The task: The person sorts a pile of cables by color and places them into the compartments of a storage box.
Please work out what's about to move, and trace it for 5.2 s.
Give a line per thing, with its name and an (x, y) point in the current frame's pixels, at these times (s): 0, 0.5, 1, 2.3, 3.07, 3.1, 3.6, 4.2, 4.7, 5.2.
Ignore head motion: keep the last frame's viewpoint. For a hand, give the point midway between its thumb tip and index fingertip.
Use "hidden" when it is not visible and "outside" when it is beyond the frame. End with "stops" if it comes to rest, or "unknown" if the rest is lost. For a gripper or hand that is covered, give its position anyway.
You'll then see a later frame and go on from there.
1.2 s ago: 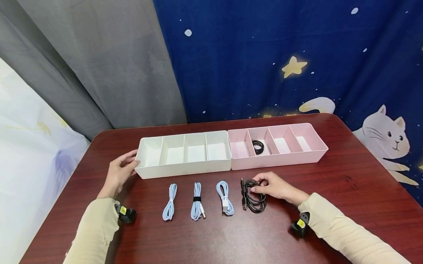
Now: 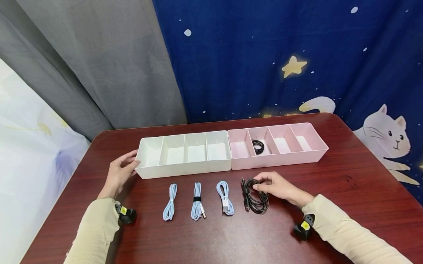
coiled black cable: (255, 196) (256, 195) (256, 195) (256, 196) (254, 186) (254, 185) (253, 178) (251, 166) (252, 156) (249, 149)
right hand: (250, 187) (249, 185) (250, 185) (249, 184) (248, 174) (248, 173) (247, 166) (244, 153) (246, 143) (243, 137)

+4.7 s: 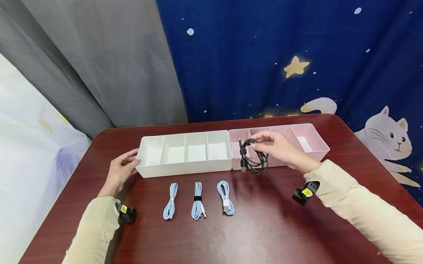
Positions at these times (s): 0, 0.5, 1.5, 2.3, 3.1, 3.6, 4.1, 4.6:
coiled black cable: (253, 156) (250, 150) (245, 145) (245, 140) (244, 141) (241, 143) (240, 144) (238, 145)
right hand: (248, 143) (245, 137) (239, 133) (240, 129) (240, 130) (238, 133) (235, 134) (233, 136)

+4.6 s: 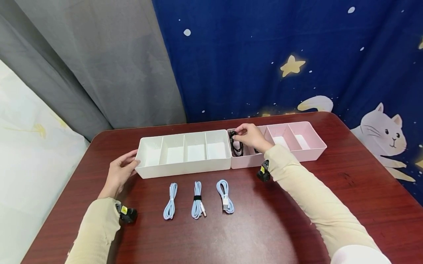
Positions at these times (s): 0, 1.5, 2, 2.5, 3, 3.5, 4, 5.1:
right hand: (231, 135) (230, 137) (231, 136) (234, 139) (232, 147) (228, 159) (225, 172) (222, 184)

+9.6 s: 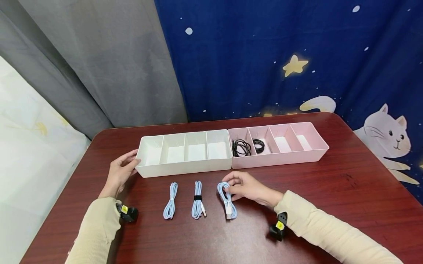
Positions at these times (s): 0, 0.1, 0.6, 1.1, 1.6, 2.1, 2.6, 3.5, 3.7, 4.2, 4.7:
light blue cable with white tie: (227, 201) (227, 201) (227, 199) (229, 196) (227, 183) (221, 171) (219, 157) (214, 142) (214, 140) (214, 140) (215, 144)
right hand: (220, 188) (220, 188) (220, 187) (223, 183) (221, 170) (215, 157) (213, 145) (208, 130) (208, 128) (209, 128) (209, 134)

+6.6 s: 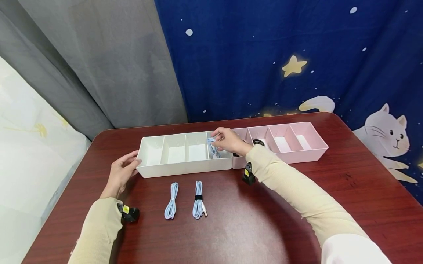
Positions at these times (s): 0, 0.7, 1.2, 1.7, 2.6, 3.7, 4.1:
right hand: (208, 141) (207, 140) (207, 140) (209, 142) (211, 143) (214, 146) (214, 148)

